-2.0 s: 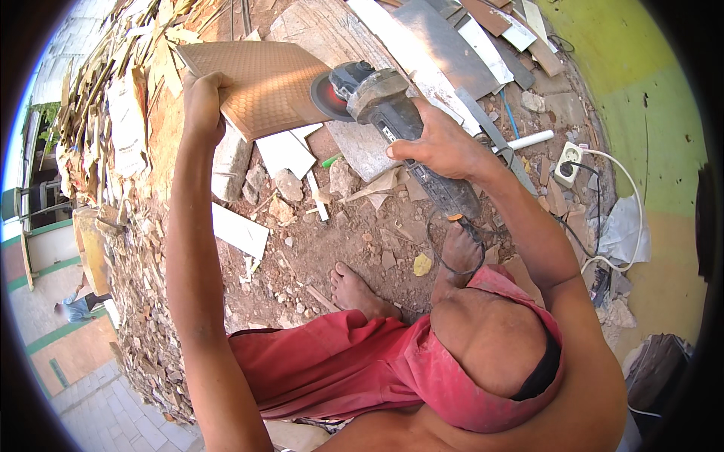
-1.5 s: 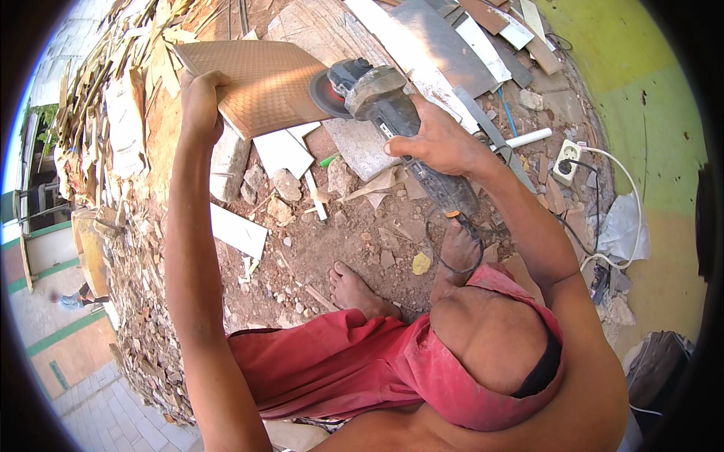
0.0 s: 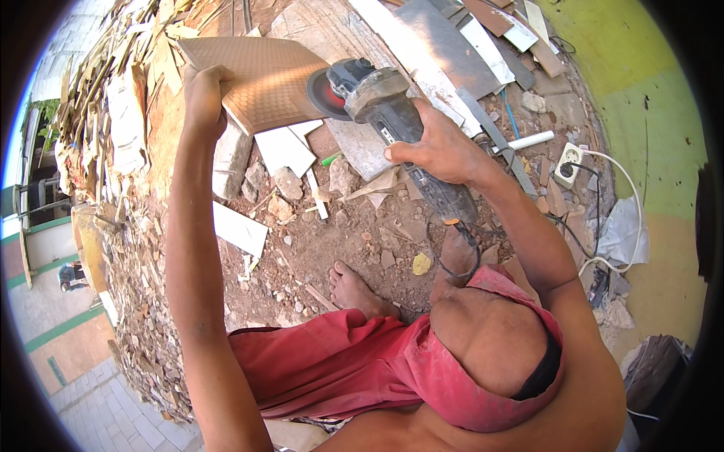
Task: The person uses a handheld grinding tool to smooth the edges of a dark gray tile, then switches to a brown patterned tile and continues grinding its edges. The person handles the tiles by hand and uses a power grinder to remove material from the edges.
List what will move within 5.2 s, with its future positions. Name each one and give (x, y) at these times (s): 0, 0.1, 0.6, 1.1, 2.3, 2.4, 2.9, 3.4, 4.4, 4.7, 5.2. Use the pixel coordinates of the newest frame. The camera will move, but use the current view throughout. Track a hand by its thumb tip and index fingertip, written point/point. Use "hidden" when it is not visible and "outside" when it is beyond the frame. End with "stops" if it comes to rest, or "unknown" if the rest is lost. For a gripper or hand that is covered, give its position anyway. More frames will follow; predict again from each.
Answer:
brown patterned tile: (265, 82) (264, 83) (263, 83) (263, 84) (260, 81) (259, 82) (259, 82) (259, 78) (266, 80) (270, 74) (283, 72)
corded angle grinder: (394, 119) (396, 120) (391, 117) (388, 117) (388, 117) (385, 118) (388, 121) (389, 119) (395, 114) (409, 118) (401, 132)
left hand: (227, 71)/(231, 58) (227, 71)/(229, 58) (228, 72)/(228, 59) (227, 73)/(229, 61) (226, 73)/(229, 66) (224, 72)/(226, 64) (224, 69)/(229, 59) (228, 67)/(226, 57) (224, 70)/(226, 53) (226, 67)/(223, 40) (235, 58)/(228, 37)
right hand: (390, 151)/(403, 111) (391, 151)/(404, 109) (388, 150)/(400, 110) (387, 149)/(401, 110) (384, 150)/(397, 111) (383, 149)/(395, 110) (386, 154)/(397, 113) (387, 155)/(390, 109) (391, 146)/(403, 102) (407, 152)/(414, 101) (412, 174)/(423, 121)

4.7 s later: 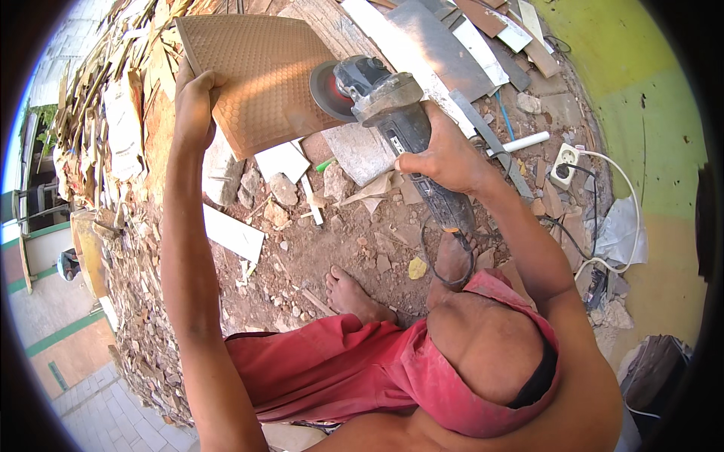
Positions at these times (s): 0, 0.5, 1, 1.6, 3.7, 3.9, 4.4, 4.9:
corded angle grinder: (402, 123) (394, 138) (386, 145) (386, 144) (379, 152) (385, 148) stops
left hand: (218, 75)/(215, 48) (227, 66)/(220, 45) (225, 62)/(215, 38) (222, 65)/(217, 35) stops
right hand: (399, 158)/(406, 106) (405, 179)/(416, 125) (400, 181)/(408, 130) (401, 181)/(408, 129) (390, 190)/(398, 134) (393, 184)/(402, 130) stops

